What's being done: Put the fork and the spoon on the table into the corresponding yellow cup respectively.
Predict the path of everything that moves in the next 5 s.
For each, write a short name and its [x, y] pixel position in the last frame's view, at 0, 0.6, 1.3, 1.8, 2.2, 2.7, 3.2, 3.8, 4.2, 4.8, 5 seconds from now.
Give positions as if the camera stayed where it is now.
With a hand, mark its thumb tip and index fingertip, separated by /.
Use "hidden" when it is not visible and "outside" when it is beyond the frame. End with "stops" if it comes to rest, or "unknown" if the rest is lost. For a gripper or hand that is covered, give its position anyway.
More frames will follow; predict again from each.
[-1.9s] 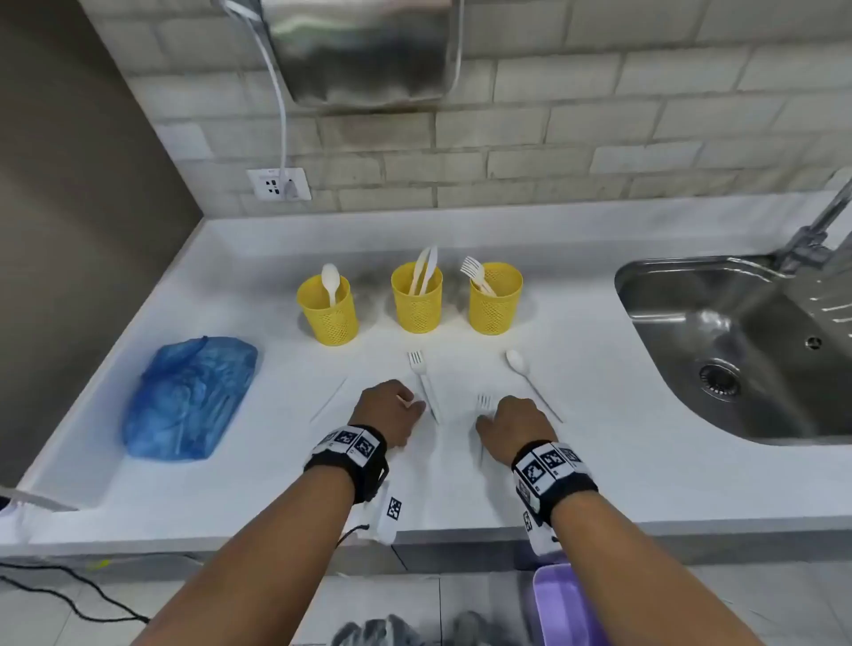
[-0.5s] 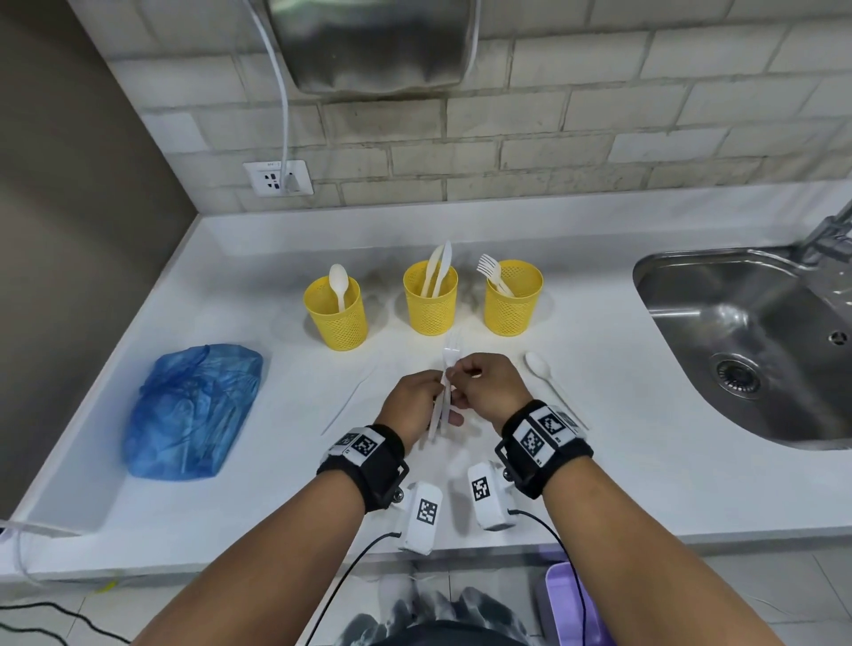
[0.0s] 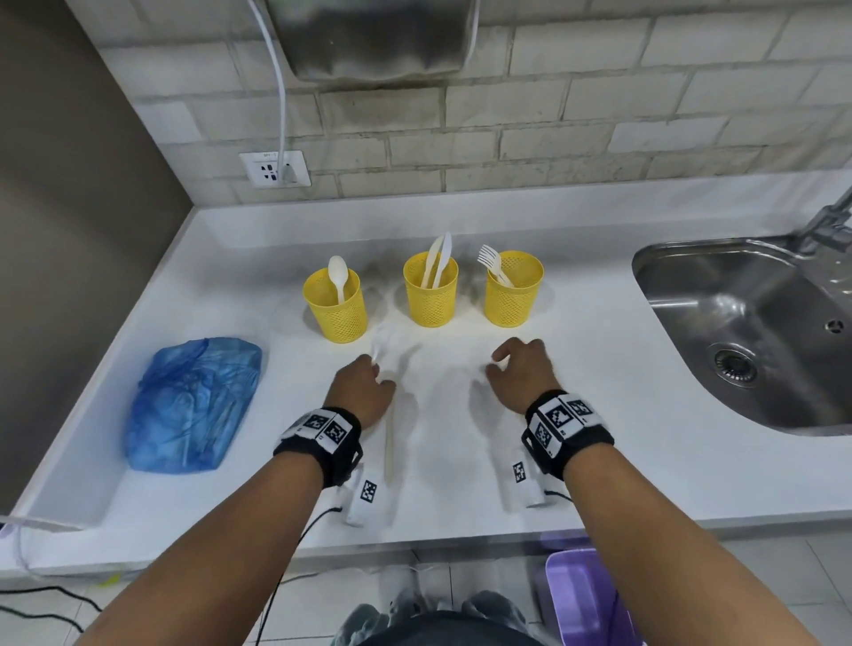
white plastic fork: [375, 361] [353, 358] [340, 348] [345, 335] [384, 323] [398, 314] [404, 306] [343, 301] [276, 300] [263, 291] [279, 280]
white plastic fork: [375, 361] [353, 358] [341, 348] [346, 335] [385, 324] [399, 315] [403, 307] [343, 303] [277, 302] [266, 293] [281, 282]
white plastic spoon: [503, 361] [536, 363] [391, 399] [434, 363] [472, 331] [479, 318] [477, 310] [444, 280] [359, 249] [336, 275] [336, 275]
white plastic knife: hidden hidden [361, 371] [373, 357] [423, 345] [433, 335] [438, 317] [379, 306] [316, 303] [295, 297] [305, 287]
cream plastic knife: [389, 444] [389, 444] [391, 445] [416, 392] [438, 345] [441, 330] [439, 316] [381, 305] [317, 302] [293, 296] [305, 285]
left hand: [385, 381]/[373, 378] [355, 389]/[341, 383] [359, 382]/[340, 384] [374, 369]/[346, 368] [422, 364]/[391, 354] [424, 354]/[403, 344] [442, 350]/[432, 333] [386, 333]/[376, 324] [327, 333]/[309, 324] [303, 322]/[285, 325] [310, 314]/[283, 318]
right hand: [490, 363]/[496, 360] [542, 389]/[552, 377] [376, 426]/[404, 420] [434, 399]/[440, 402] [443, 348]/[445, 350] [442, 334]/[449, 335] [439, 318]/[444, 322] [425, 283]/[418, 286] [361, 246]/[352, 243] [350, 263]/[347, 241] [348, 253]/[340, 245]

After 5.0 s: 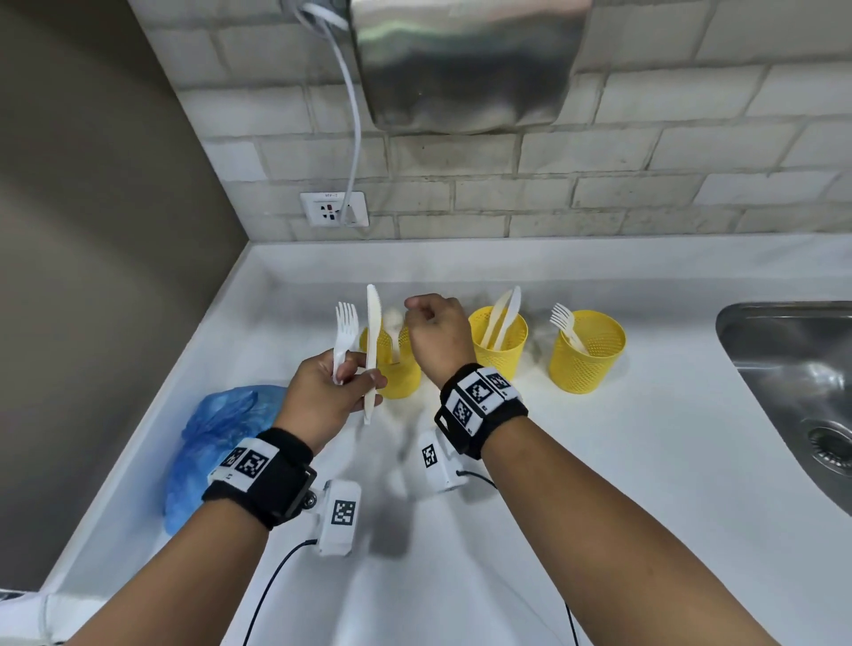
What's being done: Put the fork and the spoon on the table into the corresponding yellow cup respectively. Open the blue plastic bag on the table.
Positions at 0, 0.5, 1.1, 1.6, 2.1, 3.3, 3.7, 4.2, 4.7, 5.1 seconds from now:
white plastic fork: [343, 344] [416, 331] [575, 321] [563, 326] [622, 295] [565, 327] stops
white plastic fork: [343, 344] [419, 331] [577, 323] [577, 325] [638, 294] hidden hidden hidden hidden hidden
white plastic knife: [371, 353] [426, 338] [483, 348] [528, 348] [504, 302] [498, 323] [487, 324] stops
cream plastic knife: [373, 353] [427, 338] [485, 348] [530, 348] [508, 302] [496, 323] [485, 324] stops
blue plastic bag: [217, 446] [217, 446] [217, 446] [217, 446] [217, 446] [217, 446] [217, 446] [217, 446] [242, 454] [249, 447]
left hand: [370, 378]/[344, 386] [417, 376]/[432, 368] [496, 370]/[486, 333] [552, 359]/[551, 358] [529, 301]/[523, 296] [502, 358]/[506, 355] [491, 357]/[496, 354] [444, 443]/[438, 399] [217, 483]/[180, 464] [254, 472]/[222, 443]
right hand: [415, 312]/[406, 302] [414, 341]/[415, 350] [594, 296]/[585, 288] [539, 317]/[541, 328] [633, 280]/[631, 264] [597, 364]/[585, 362] [575, 358]/[564, 357] [536, 411]/[523, 393] [300, 480]/[306, 438] [239, 477]/[263, 436]

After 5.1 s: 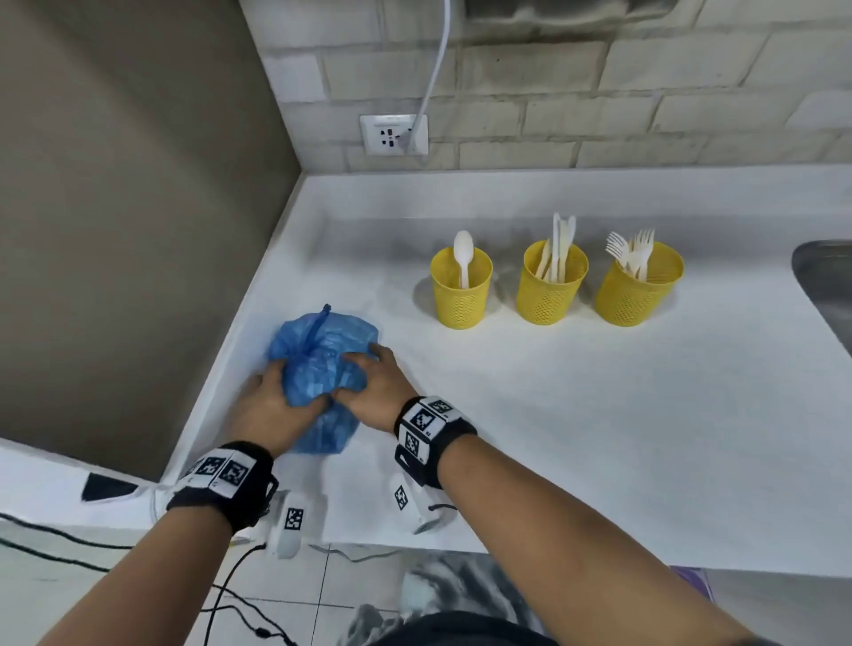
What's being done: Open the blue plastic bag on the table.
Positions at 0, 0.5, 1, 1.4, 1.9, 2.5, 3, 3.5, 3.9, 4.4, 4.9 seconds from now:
blue plastic bag: [321, 373] [452, 388] [590, 394] [649, 412] [636, 410] [647, 403] [670, 392] [691, 402] [680, 399] [676, 407] [690, 400]
bunch of white plastic cutlery: hidden hidden hidden hidden hidden hidden hidden [663, 370] [662, 383] [659, 388] [674, 392]
left hand: [338, 389]/[301, 365] [467, 418]/[432, 373] [614, 438]/[572, 386] [621, 405]/[596, 386] [600, 412]/[594, 383] [579, 371]/[575, 364] [605, 299]/[597, 330] [642, 293]/[626, 319] [593, 289]/[594, 305] [601, 291]/[605, 305] [599, 330]/[605, 334]
right hand: [330, 391]/[343, 357] [452, 393]/[480, 372] [594, 412]/[609, 372] [656, 415]/[671, 373] [662, 420]/[652, 373] [707, 376]/[697, 377] [730, 376]/[714, 358] [722, 356]/[700, 347] [762, 375]/[729, 349] [736, 389]/[733, 368] [781, 375]/[778, 362]

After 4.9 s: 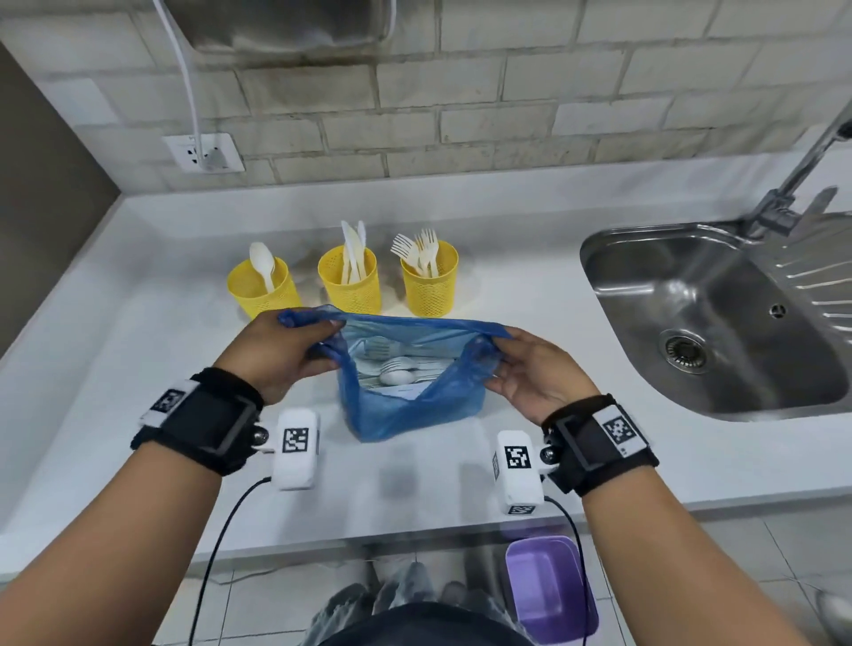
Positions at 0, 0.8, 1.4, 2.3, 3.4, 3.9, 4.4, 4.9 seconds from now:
blue plastic bag: [409, 376] [403, 393] [408, 383] [407, 390] stops
bunch of white plastic cutlery: [403, 370] [411, 382] [409, 376] [409, 379] [406, 393] [412, 398] [410, 390] [409, 391]
left hand: [337, 322]/[343, 326] [366, 365]/[318, 339] [345, 342]/[343, 350] [350, 345]/[329, 357] [347, 384]/[339, 400] [357, 351]/[360, 369] [352, 338]/[361, 353] [319, 406]/[332, 405]
right hand: [489, 345]/[481, 335] [450, 380]/[477, 332] [471, 331]/[462, 333] [472, 340]/[494, 347] [458, 376]/[477, 365] [480, 350]/[480, 357] [478, 338]/[474, 344] [466, 395]/[470, 394]

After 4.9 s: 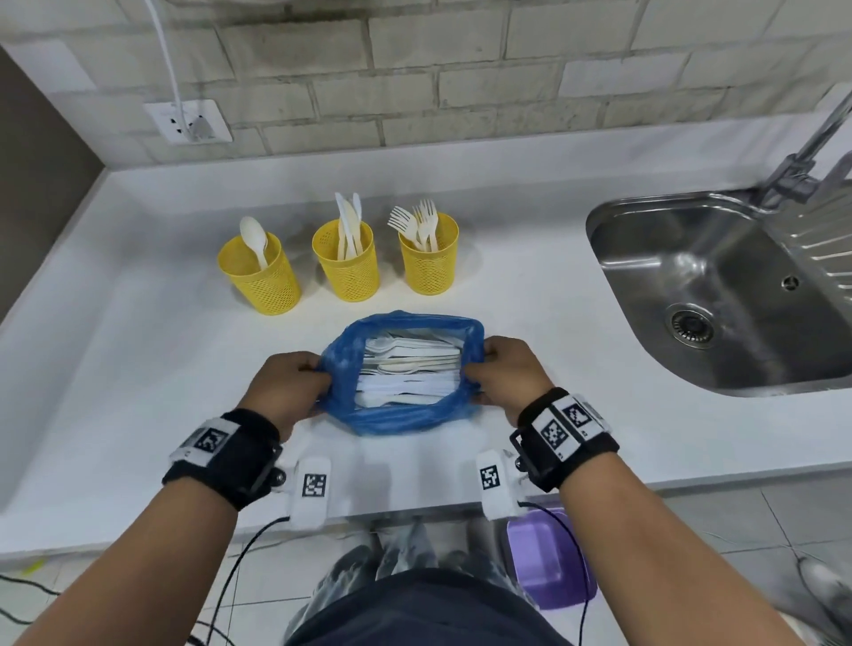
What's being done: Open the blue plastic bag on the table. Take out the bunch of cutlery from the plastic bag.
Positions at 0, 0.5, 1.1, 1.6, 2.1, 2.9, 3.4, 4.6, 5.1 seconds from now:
blue plastic bag: [402, 373] [397, 371] [392, 370] [374, 377] [388, 376] [389, 374] [388, 376] [382, 386] [386, 388]
bunch of white plastic cutlery: [409, 370] [405, 371] [396, 365] [377, 369] [387, 366] [391, 363] [387, 363] [379, 374] [381, 373]
left hand: [317, 386]/[330, 385] [324, 381]/[314, 392] [366, 367]/[363, 371] [319, 342]/[325, 352] [342, 307]/[353, 326] [322, 300]/[333, 318] [360, 400]/[339, 420] [369, 393]/[342, 416] [386, 394]/[370, 398]
right hand: [467, 374]/[471, 373] [482, 345]/[483, 328] [444, 337]/[447, 349] [413, 340]/[428, 330] [442, 323]/[442, 341] [452, 303]/[449, 317] [418, 366]/[450, 394] [412, 390]/[429, 396] [406, 382]/[422, 385]

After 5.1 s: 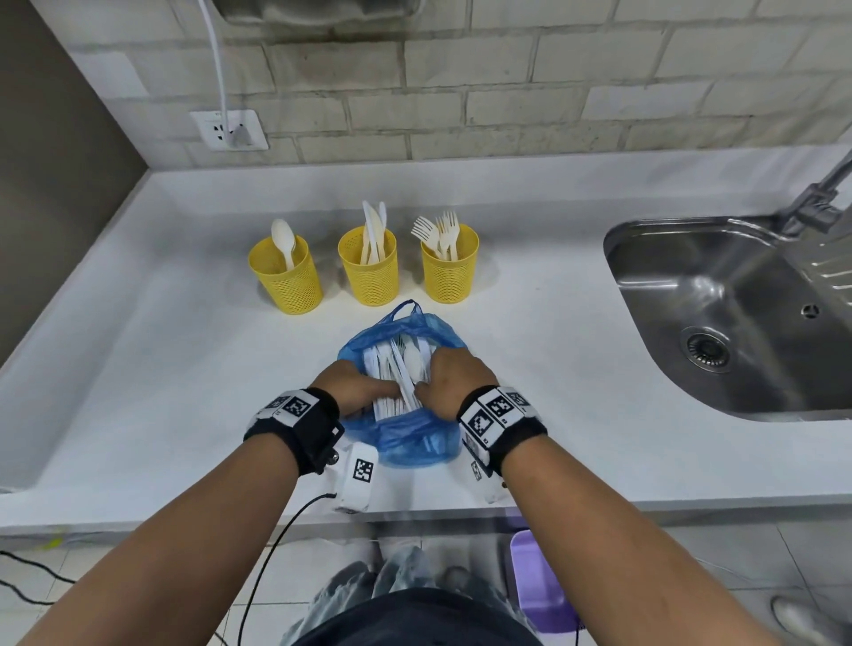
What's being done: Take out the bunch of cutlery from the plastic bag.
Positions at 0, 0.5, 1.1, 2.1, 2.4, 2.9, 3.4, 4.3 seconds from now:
left hand: [401, 395]/[385, 398] [406, 389]/[393, 388] [402, 376]/[360, 335] [403, 362]/[396, 364] [400, 366]/[402, 369] [428, 360]/[415, 365] [413, 368]/[413, 371] [404, 380]/[410, 373]
right hand: [422, 384]/[438, 388] [427, 374]/[447, 377] [419, 379]/[444, 373] [423, 368]/[436, 367] [435, 376]/[448, 371] [419, 370]/[447, 371] [440, 364]/[450, 364] [419, 369]/[438, 364]

